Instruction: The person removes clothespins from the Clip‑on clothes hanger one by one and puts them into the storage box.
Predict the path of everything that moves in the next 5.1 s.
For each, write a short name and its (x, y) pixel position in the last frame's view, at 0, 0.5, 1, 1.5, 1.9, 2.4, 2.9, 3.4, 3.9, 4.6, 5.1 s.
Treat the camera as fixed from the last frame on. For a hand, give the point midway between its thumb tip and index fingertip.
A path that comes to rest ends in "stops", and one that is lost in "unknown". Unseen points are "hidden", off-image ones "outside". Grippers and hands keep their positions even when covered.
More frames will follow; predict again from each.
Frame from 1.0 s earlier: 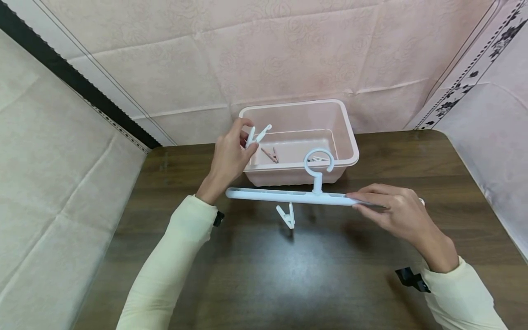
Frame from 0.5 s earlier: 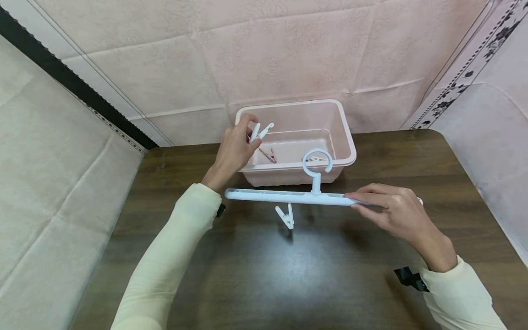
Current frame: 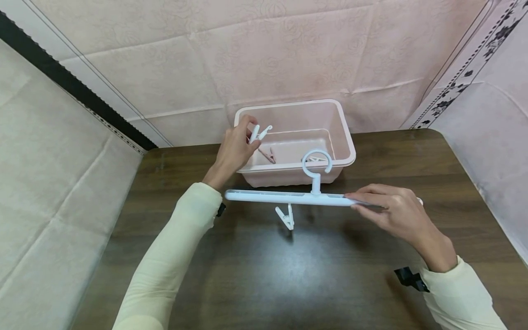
white hooked clothespin: (287, 219) (287, 219) (285, 217) (284, 216) (283, 215) (283, 215) (283, 216) (283, 214) (283, 213) stops
left hand: (256, 131) (256, 132) (261, 137) (271, 155) (275, 175) (272, 187) (267, 197) (270, 205) (270, 209) (273, 208) (279, 207)

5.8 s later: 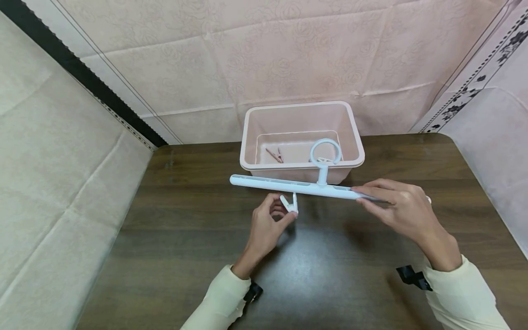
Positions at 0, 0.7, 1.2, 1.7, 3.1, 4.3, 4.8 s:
white hooked clothespin: (291, 206) (288, 205) (286, 204) (284, 204) (282, 205) (278, 212) (266, 191)
left hand: (290, 205) (287, 205) (285, 205) (282, 206) (281, 206) (272, 215) (262, 194)

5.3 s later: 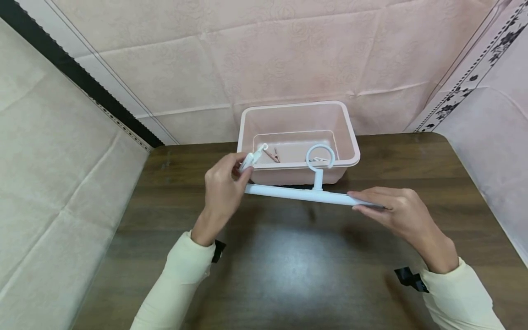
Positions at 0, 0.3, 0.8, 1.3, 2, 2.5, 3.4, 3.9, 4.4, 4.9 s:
light blue clip-on hanger: (318, 194) (318, 195) (319, 199) (320, 200) (320, 201) (320, 201) (315, 207) (312, 218) (307, 229) (300, 240)
white hooked clothespin: (253, 157) (252, 143) (256, 139) (257, 139) (261, 144) (273, 162) stops
left hand: (248, 161) (247, 146) (251, 141) (252, 143) (258, 142) (258, 142) (259, 163) (259, 171) (259, 178) (267, 191)
right hand: (351, 202) (352, 204) (354, 206) (353, 206) (353, 205) (355, 205) (352, 212) (350, 222) (344, 232) (332, 242)

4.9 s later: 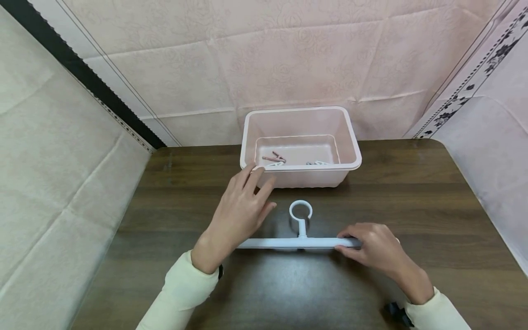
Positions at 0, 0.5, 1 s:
light blue clip-on hanger: (303, 241) (300, 249) (301, 252)
left hand: (271, 192) (279, 204) (276, 200)
right hand: (334, 243) (332, 251) (330, 254)

